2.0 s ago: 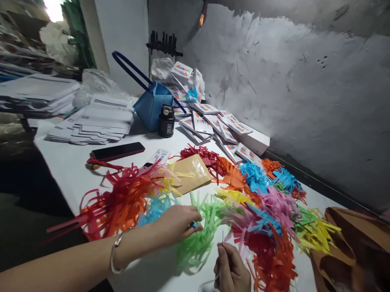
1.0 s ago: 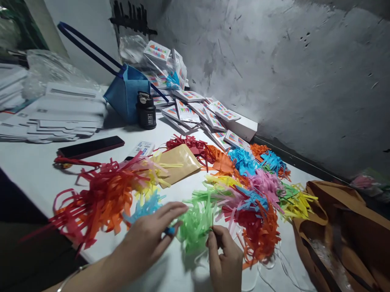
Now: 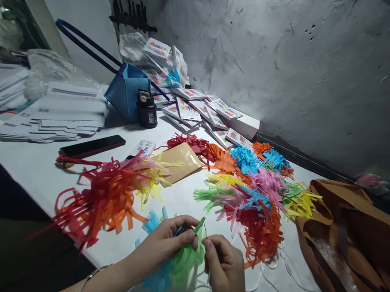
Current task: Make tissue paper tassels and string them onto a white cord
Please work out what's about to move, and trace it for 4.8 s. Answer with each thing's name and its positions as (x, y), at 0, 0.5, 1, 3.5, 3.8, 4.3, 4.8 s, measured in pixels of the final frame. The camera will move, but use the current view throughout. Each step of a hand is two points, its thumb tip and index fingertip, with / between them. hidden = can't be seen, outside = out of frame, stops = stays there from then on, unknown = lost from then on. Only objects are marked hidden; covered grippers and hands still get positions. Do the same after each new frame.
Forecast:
green tissue tassel: (186, 258) (187, 254) (182, 260) (177, 264) stops
light blue tissue tassel: (155, 251) (153, 247) (152, 247) (147, 218) (156, 199) (146, 196) (127, 202)
yellow tissue tassel: (152, 180) (152, 180) (152, 180) (152, 180) (152, 180) (152, 180) (178, 209)
red tissue tassel: (97, 195) (97, 195) (97, 195) (166, 170) (162, 174) (161, 168) (153, 174)
white cord: (201, 280) (201, 281) (206, 279) (218, 215) (216, 217) hidden hidden
thin metal needle: (205, 230) (203, 237) hidden hidden hidden (210, 220) (210, 219)
left hand: (199, 232)/(199, 228) (192, 239)/(201, 233) (193, 237)/(198, 239) (161, 187)/(176, 180) (195, 205)/(201, 207) (166, 162)/(173, 152) (182, 192)/(184, 195)
right hand: (207, 239)/(197, 248) (204, 242)/(202, 261) (201, 241)/(199, 258) (212, 226)/(209, 230) (212, 226)/(208, 231) stops

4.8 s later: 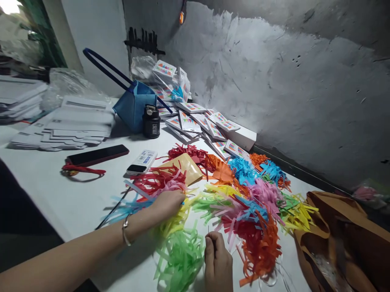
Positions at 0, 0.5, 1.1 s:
light blue tissue tassel: (128, 211) (152, 224) (138, 241)
yellow tissue tassel: (177, 219) (192, 244) (186, 229)
thin metal needle: (208, 230) (213, 234) (218, 238)
left hand: (181, 202)/(183, 205) (187, 243)/(202, 245) (196, 247)/(205, 246)
right hand: (210, 239)/(204, 242) (212, 246)/(206, 244) (217, 244)/(212, 242)

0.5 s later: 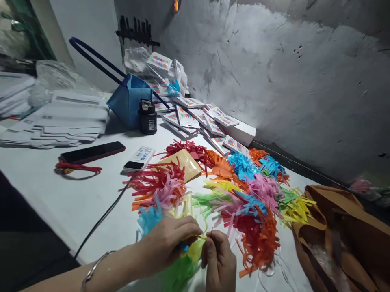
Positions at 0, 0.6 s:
light blue tissue tassel: (150, 221) (135, 238)
yellow tissue tassel: (190, 242) (184, 226)
left hand: (186, 238)/(201, 240) (195, 242)/(205, 241)

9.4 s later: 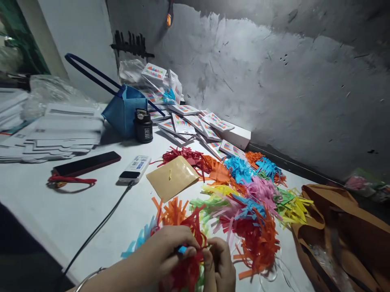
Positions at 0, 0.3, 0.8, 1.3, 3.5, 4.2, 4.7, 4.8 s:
light blue tissue tassel: (141, 240) (142, 240) (141, 240) (141, 242) hidden (97, 238) (126, 250) (140, 249)
red tissue tassel: (188, 260) (182, 253) (185, 255) (187, 246) (200, 238) stops
orange tissue tassel: (172, 213) (172, 213) (172, 213) (172, 213) hidden (153, 195) (171, 222) (180, 223)
left hand: (191, 252)/(197, 260) (188, 234)/(192, 239) (187, 236)/(192, 240) (190, 250)/(196, 253) unknown
right hand: (208, 249)/(204, 244) (204, 248)/(195, 243) (201, 252)/(194, 248) (201, 247)/(198, 241) unknown

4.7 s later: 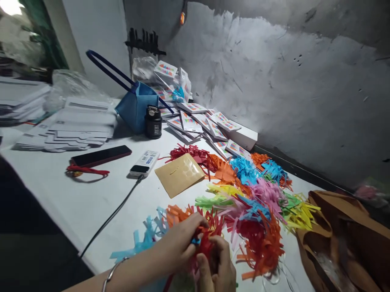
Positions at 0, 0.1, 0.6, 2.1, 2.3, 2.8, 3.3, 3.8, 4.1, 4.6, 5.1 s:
green tissue tassel: (212, 286) (212, 286) (212, 286) (212, 286) (212, 286) (212, 286) (212, 286) (212, 286) (212, 286) (212, 286) outside
light blue tissue tassel: (143, 239) (156, 239) (181, 265) (174, 237) (170, 237) (183, 273) (183, 273) (183, 273) (183, 273) (183, 273) outside
red tissue tassel: (208, 231) (208, 231) (208, 231) (208, 231) (208, 231) (208, 231) (208, 231) (208, 231) (208, 231) (208, 231) (204, 239)
orange tissue tassel: (180, 217) (187, 219) (195, 217) (200, 223) (201, 225) (191, 210) (193, 223) (193, 222) (193, 222) (192, 222) (185, 222)
white cord: (277, 276) (280, 280) (283, 281) (283, 282) (283, 282) (283, 283) (282, 283) (282, 284) (281, 284) (281, 285) (220, 243)
left hand: (191, 248)/(205, 235) (195, 256)/(211, 239) (205, 234)/(199, 240) (197, 258)/(201, 255) (199, 259)/(202, 260) (183, 226)/(194, 224) (199, 239)/(204, 240) (195, 237)/(200, 235) (193, 237)/(200, 233) (195, 245)/(201, 246) (189, 252)/(202, 251)
right hand: (201, 253)/(204, 243) (202, 253)/(201, 246) (219, 240)/(209, 238) (211, 243)/(204, 236) (213, 240)/(207, 245) (236, 237)/(230, 232) (209, 251)/(204, 237) (207, 250)/(200, 245) (207, 250)/(199, 245) (206, 246)/(206, 236) (247, 238)/(241, 237)

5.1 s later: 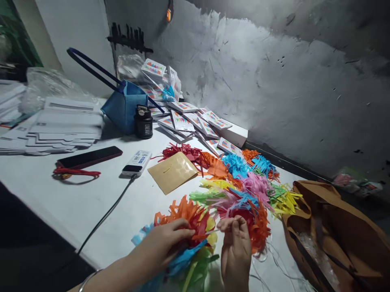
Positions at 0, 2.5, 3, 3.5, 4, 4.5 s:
green tissue tassel: (198, 269) (199, 246) stops
light blue tissue tassel: (171, 266) (156, 226) stops
red tissue tassel: (198, 227) (204, 200) stops
orange tissue tassel: (180, 214) (186, 194) stops
white cord: (213, 230) outside outside outside (232, 273) (246, 291)
left hand: (184, 240)/(196, 238) outside (100, 244)/(105, 241) (151, 251)/(155, 246) (204, 220)/(197, 220) (202, 213)/(196, 218)

